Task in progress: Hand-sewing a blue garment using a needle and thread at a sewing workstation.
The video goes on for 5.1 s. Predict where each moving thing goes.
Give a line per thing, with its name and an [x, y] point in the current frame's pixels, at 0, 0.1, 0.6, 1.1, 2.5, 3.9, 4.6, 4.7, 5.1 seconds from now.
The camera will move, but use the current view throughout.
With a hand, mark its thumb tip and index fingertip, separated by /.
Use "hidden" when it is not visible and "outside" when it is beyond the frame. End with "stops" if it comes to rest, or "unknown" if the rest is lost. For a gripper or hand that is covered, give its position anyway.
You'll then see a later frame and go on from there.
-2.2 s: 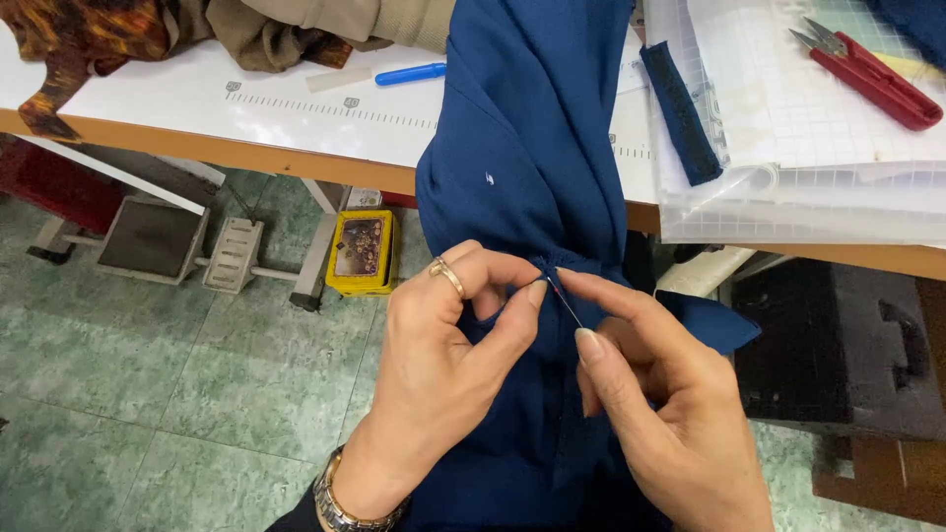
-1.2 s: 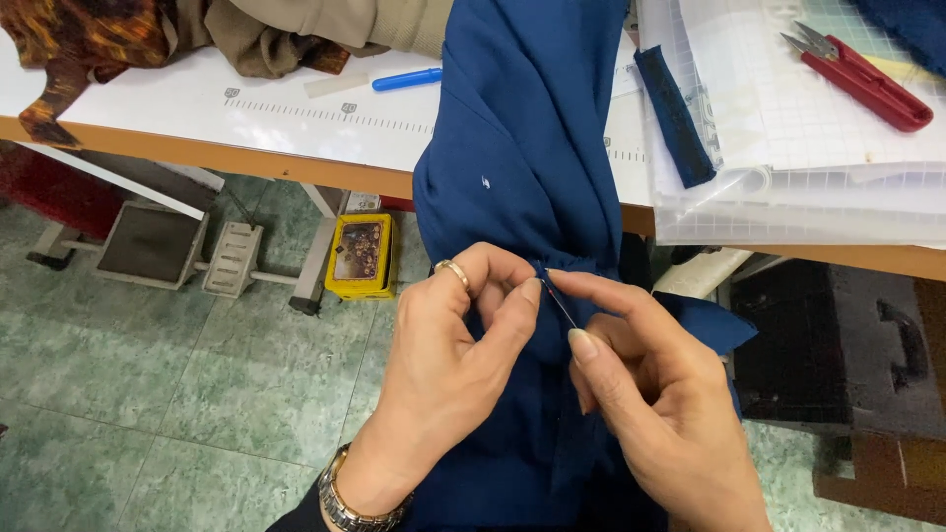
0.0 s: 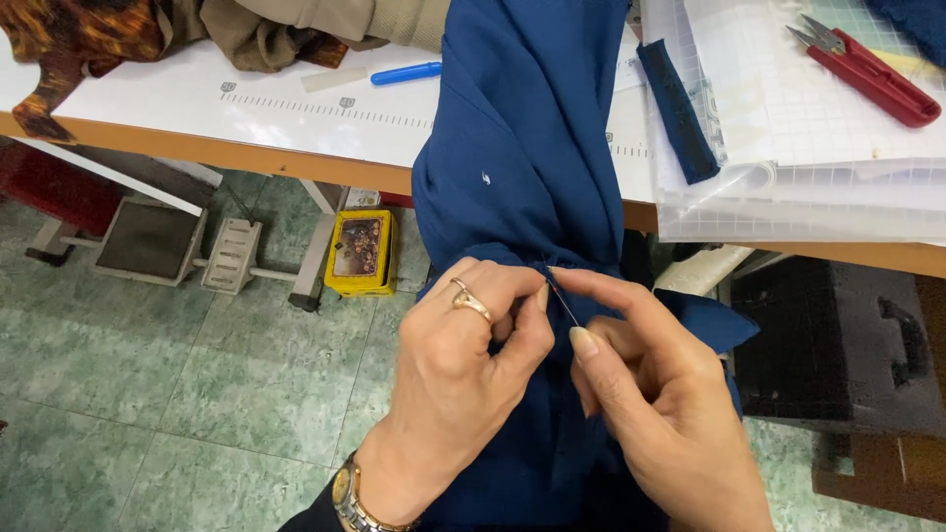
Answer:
pink-handled seam ripper: [572, 319] [573, 316] [574, 317] [578, 321] [585, 327] [691, 312] [651, 320] [654, 321] [671, 295]
left hand: [533, 286]/[537, 305] [529, 289]/[537, 301] [533, 288]/[535, 307] [534, 290]/[535, 307] [539, 292]/[540, 309] [542, 299]/[541, 315] [548, 317]/[544, 333] [559, 313]/[549, 334] [536, 283]/[519, 308]
right hand: [578, 337]/[555, 277] [580, 333]/[556, 277] [584, 334]/[553, 276] [589, 334]/[557, 276] [598, 342]/[561, 274] [627, 310]/[622, 260] [587, 314]/[598, 333] [590, 313]/[599, 329] [676, 303]/[616, 249]

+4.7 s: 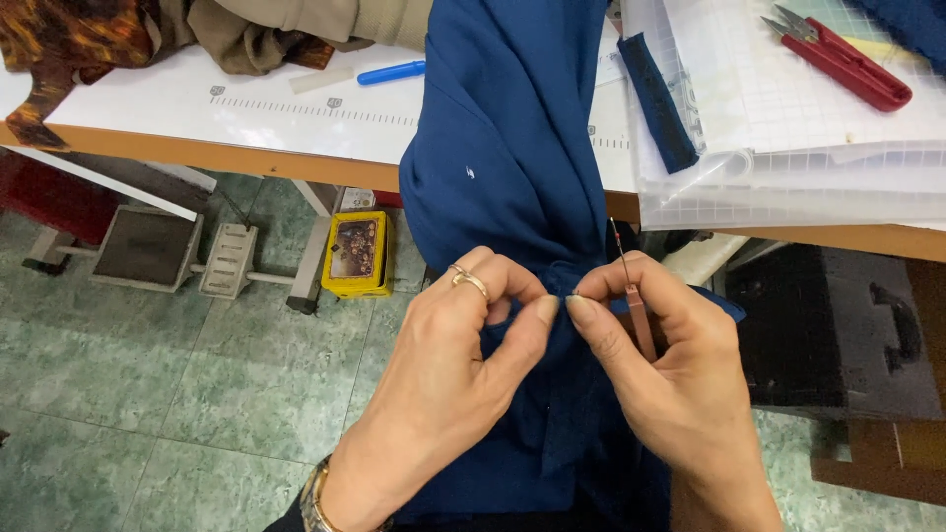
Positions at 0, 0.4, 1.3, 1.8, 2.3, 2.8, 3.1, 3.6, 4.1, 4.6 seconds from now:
pink-handled seam ripper: [637, 307] [650, 280] [549, 312] [551, 308] [551, 300] [625, 308] [637, 303] [633, 303] [551, 303] [550, 308]
left hand: [544, 302]/[535, 323] [522, 274]/[507, 299] [502, 263]/[508, 285] [509, 274]/[515, 292] [527, 292]/[530, 312] [539, 297]/[534, 318] [532, 294]/[530, 314] [547, 300]/[529, 319] [501, 262]/[504, 288] [501, 262]/[504, 287]
right hand: [576, 302]/[585, 318] [653, 287]/[598, 239] [552, 331]/[531, 264] [553, 330]/[536, 274] [555, 321]/[549, 293] [565, 308]/[566, 301] [575, 300]/[578, 304] [573, 298]/[573, 279] [556, 322]/[531, 263] [555, 326]/[531, 264]

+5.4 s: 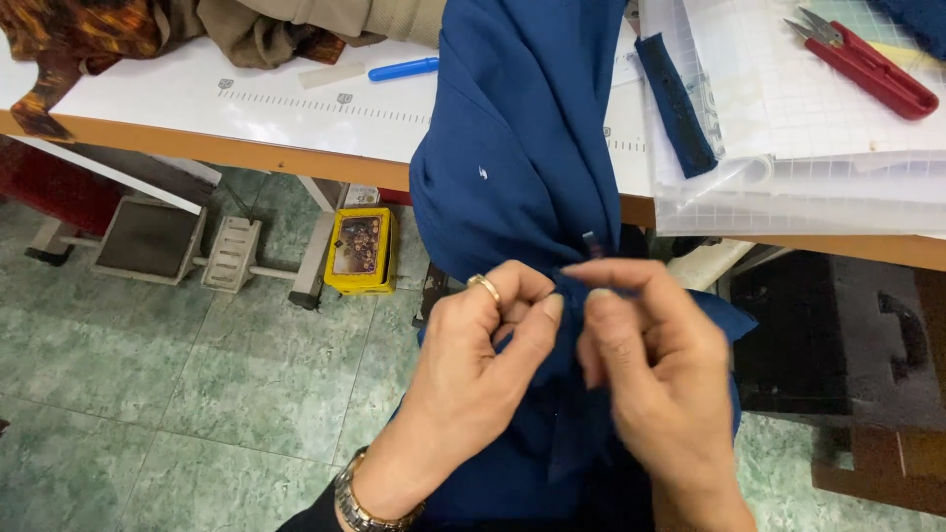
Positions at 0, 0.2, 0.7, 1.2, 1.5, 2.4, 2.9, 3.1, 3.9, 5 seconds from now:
pink-handled seam ripper: [605, 284] [637, 311] [645, 309] [633, 311] [583, 317] [558, 311] [557, 307] [557, 310] stops
left hand: [556, 300]/[549, 325] [553, 303]/[547, 321] [540, 305]/[548, 314] [553, 311]/[533, 320] [524, 278]/[509, 298] [512, 270]/[513, 293] [518, 275]/[519, 295] [515, 275]/[520, 298] [520, 283]/[520, 303] [526, 288]/[526, 312]
right hand: [600, 298]/[573, 275] [586, 306]/[572, 262] [582, 304]/[585, 305] [578, 306]/[574, 307] [593, 335]/[547, 274] [561, 332]/[538, 262] [562, 327]/[538, 268] [561, 330]/[538, 268] [563, 330]/[539, 276] [568, 333]/[546, 284]

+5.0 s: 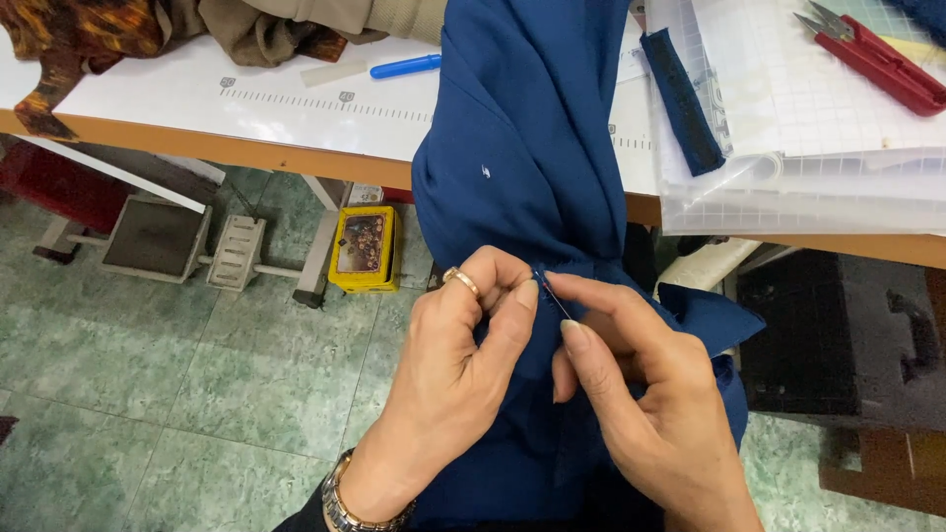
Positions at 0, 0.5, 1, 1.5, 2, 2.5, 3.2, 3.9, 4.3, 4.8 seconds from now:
blue garment: [535, 245] [533, 246] [542, 253] [545, 255] [551, 258] [551, 258] [548, 254] [540, 243] stops
pink-handled seam ripper: [566, 315] [571, 296] [636, 312] [651, 312] [652, 316] [649, 320] [640, 321] [559, 316] stops
left hand: [528, 289]/[528, 313] [561, 314]/[554, 341] [543, 303]/[541, 322] [569, 314]/[534, 326] [553, 315]/[529, 326] [540, 314]/[526, 336] [556, 320]/[520, 344] [516, 266]/[506, 302] [512, 266]/[506, 302] [521, 273]/[518, 310]
right hand: [570, 335]/[548, 285] [577, 319]/[565, 313] [574, 309]/[567, 297] [588, 301]/[589, 310] [588, 302]/[591, 322] [584, 308]/[585, 325] [577, 309]/[579, 330] [568, 337]/[540, 270] stops

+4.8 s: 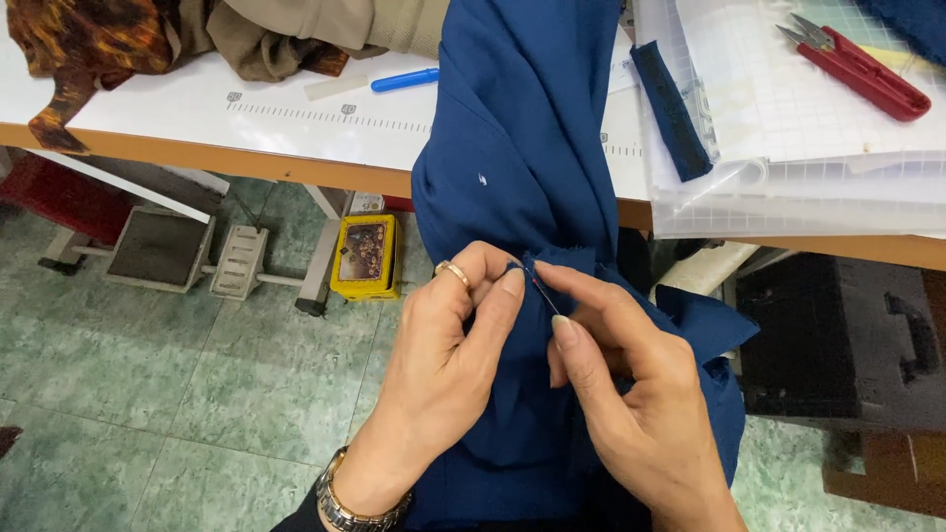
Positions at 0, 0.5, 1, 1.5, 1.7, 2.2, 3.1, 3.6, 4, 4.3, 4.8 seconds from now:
blue garment: [532, 247] [536, 253] [542, 262] [539, 262] [536, 257] [529, 249] [530, 250] [530, 257] [542, 265] stops
pink-handled seam ripper: [554, 309] [601, 292] [655, 305] [637, 310] [615, 298] [552, 315] [551, 309] [593, 311] [634, 347] [686, 312] [662, 299]
left hand: [515, 275]/[513, 310] [543, 302]/[537, 331] [511, 282]/[513, 317] [553, 308]/[486, 342] [524, 274]/[497, 316] [501, 267]/[496, 306] [513, 275]/[515, 307] [535, 294]/[529, 329] [522, 288]/[505, 323] [538, 305]/[520, 332] [503, 324]/[499, 326]
right hand: [563, 330]/[540, 272] [587, 303]/[572, 254] [608, 290]/[607, 298] [591, 298]/[591, 302] [623, 313]/[586, 266] [559, 333]/[532, 264] [560, 328]/[536, 277] [573, 323]/[566, 304] [591, 375]/[605, 379] [577, 324]/[601, 262] [588, 302]/[601, 304]

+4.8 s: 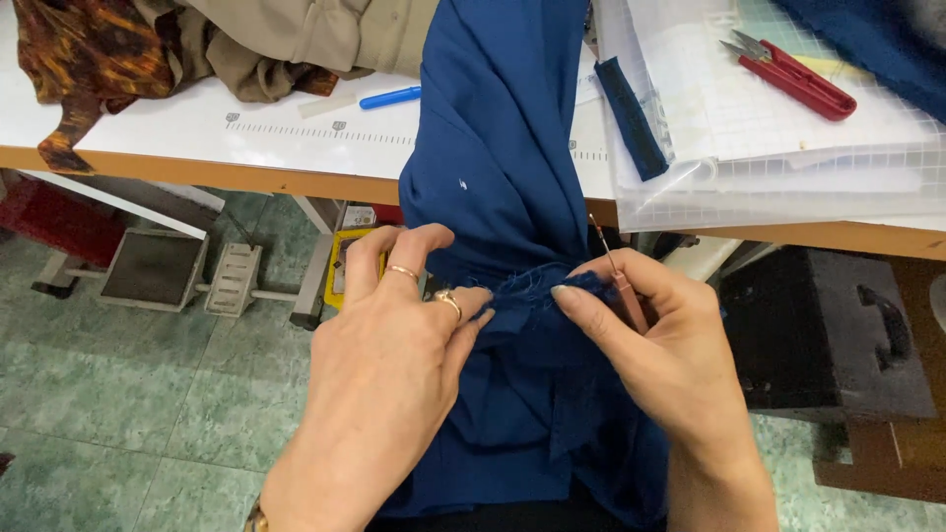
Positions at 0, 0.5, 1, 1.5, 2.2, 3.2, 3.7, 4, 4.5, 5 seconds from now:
blue garment: [520, 263] [522, 268] [520, 262] [518, 242] [513, 244] [513, 261] [514, 263] [514, 263] [515, 262] [514, 253]
pink-handled seam ripper: [624, 290] [614, 296] [643, 295] [527, 308] [528, 301] [625, 285] [629, 272] [615, 278] [577, 291] [536, 304]
left hand: [483, 316]/[480, 319] [499, 331]/[496, 316] [507, 278]/[488, 297] [483, 264]/[486, 298] [494, 277]/[497, 309] [498, 290]/[501, 304] [476, 286]/[486, 283] [522, 313]/[494, 310] [497, 273]/[497, 285] [500, 274]/[491, 277]
right hand: [560, 296]/[572, 297] [552, 297]/[566, 306] [656, 290]/[594, 238] [537, 322]/[511, 255] [539, 316]/[514, 265] [557, 290]/[558, 227] [560, 272]/[578, 280] [548, 280]/[569, 292] [622, 293]/[578, 241] [540, 314]/[505, 272]

